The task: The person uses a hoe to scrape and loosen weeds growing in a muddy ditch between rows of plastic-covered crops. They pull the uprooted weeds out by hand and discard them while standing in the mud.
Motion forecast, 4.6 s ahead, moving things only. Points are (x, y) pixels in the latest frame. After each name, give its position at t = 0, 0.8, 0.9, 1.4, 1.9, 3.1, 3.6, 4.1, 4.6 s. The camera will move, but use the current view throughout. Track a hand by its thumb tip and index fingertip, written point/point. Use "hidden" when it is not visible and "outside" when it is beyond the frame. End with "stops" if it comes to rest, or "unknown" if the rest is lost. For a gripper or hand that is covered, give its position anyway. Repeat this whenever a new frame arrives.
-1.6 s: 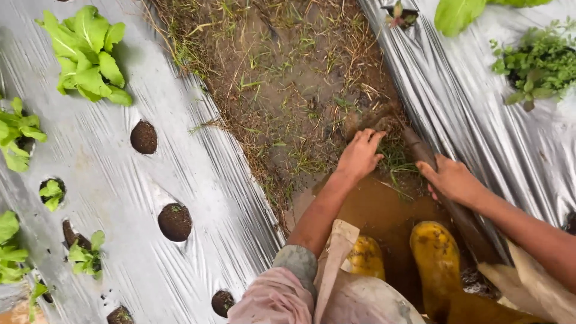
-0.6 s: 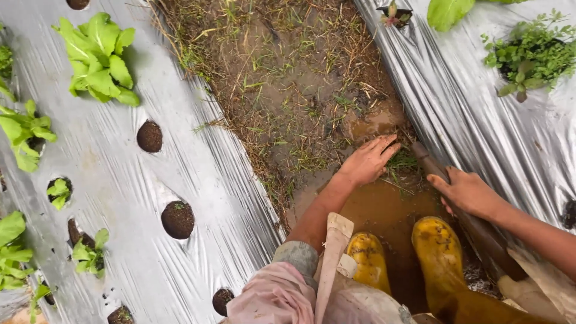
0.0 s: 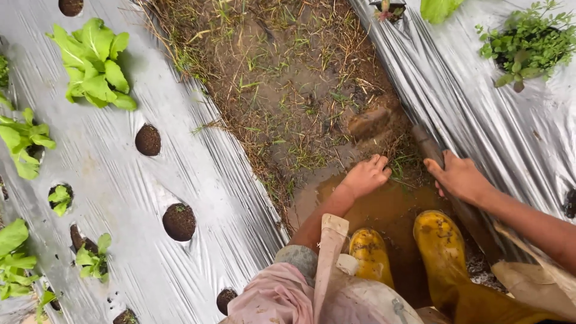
short-handled hoe: (434, 157) (436, 182) (438, 174) (458, 196) (461, 205) (445, 167) (482, 162) (479, 165) (460, 158)
clump of muddy weeds: (397, 165) (399, 170) (401, 170) (407, 180) (402, 198) (381, 183) (370, 177) stops
left hand: (377, 173)/(386, 169) (367, 175)/(388, 171) (370, 178)/(390, 174) (383, 186)/(396, 186) (398, 181)/(425, 182) (376, 181)/(389, 175) (424, 171)/(413, 158) (405, 170)/(411, 158) (414, 170)/(412, 165)
right hand: (426, 164)/(441, 175) (431, 188)/(448, 192) (434, 186)/(446, 197) (452, 204)/(470, 217) (450, 213)/(461, 212) (438, 178)/(450, 185) (472, 174)/(490, 170) (470, 178)/(486, 173) (450, 168)/(464, 173)

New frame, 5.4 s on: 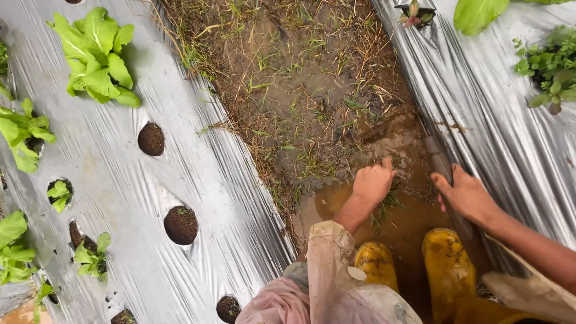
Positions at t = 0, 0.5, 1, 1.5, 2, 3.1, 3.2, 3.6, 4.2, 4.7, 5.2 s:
short-handled hoe: (441, 166) (441, 169) (433, 168) (444, 146) (443, 147) (451, 161) (448, 168) (452, 166) (443, 178) (440, 171) (459, 189)
clump of muddy weeds: (382, 197) (382, 197) (382, 197) (382, 197) (382, 197) (382, 197) (382, 197) (382, 197) (382, 197) (373, 203) (368, 203)
left hand: (397, 175)/(386, 164) (394, 177)/(388, 169) (385, 185)/(388, 177) (393, 153)/(381, 141) (384, 147)/(383, 143) (377, 156)/(369, 150) (375, 157)/(368, 150) (373, 157)/(368, 156) (381, 170)/(378, 165) (382, 202)/(397, 193) (381, 193)/(387, 185)
right hand: (431, 176)/(447, 180) (431, 177)/(444, 195) (424, 177)/(439, 181) (433, 158)/(450, 150) (432, 163)/(443, 170) (441, 179)/(459, 181) (438, 184)/(454, 193) (442, 180)/(456, 189) (433, 186)/(453, 182) (429, 183)/(449, 179) (449, 198)/(464, 208)

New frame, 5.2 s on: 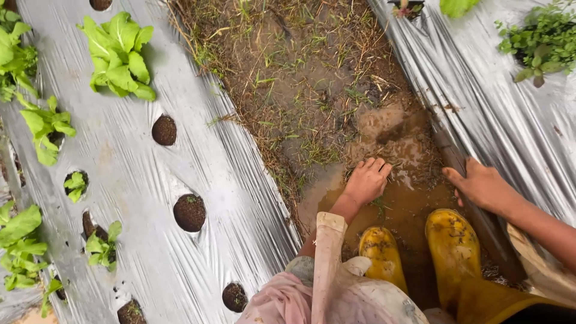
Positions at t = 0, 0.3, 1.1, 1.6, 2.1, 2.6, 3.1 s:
short-handled hoe: (454, 160) (474, 154) (464, 169) (464, 162) (436, 175) (451, 155) (426, 157)
clump of muddy weeds: (369, 184) (372, 175) (369, 177) (368, 176) (351, 188) (345, 179) (345, 190)
left hand: (381, 176)/(386, 168) (395, 172)/(399, 158) (388, 174)/(395, 162) (389, 177)/(389, 172) (357, 191)/(361, 181) (384, 179)/(404, 165) (360, 187)/(361, 177)
right hand: (445, 168)/(460, 179) (461, 172)/(480, 180) (455, 177)/(474, 192) (462, 173)/(475, 183) (425, 184)/(442, 189) (439, 166)/(466, 156) (416, 164)/(436, 162)

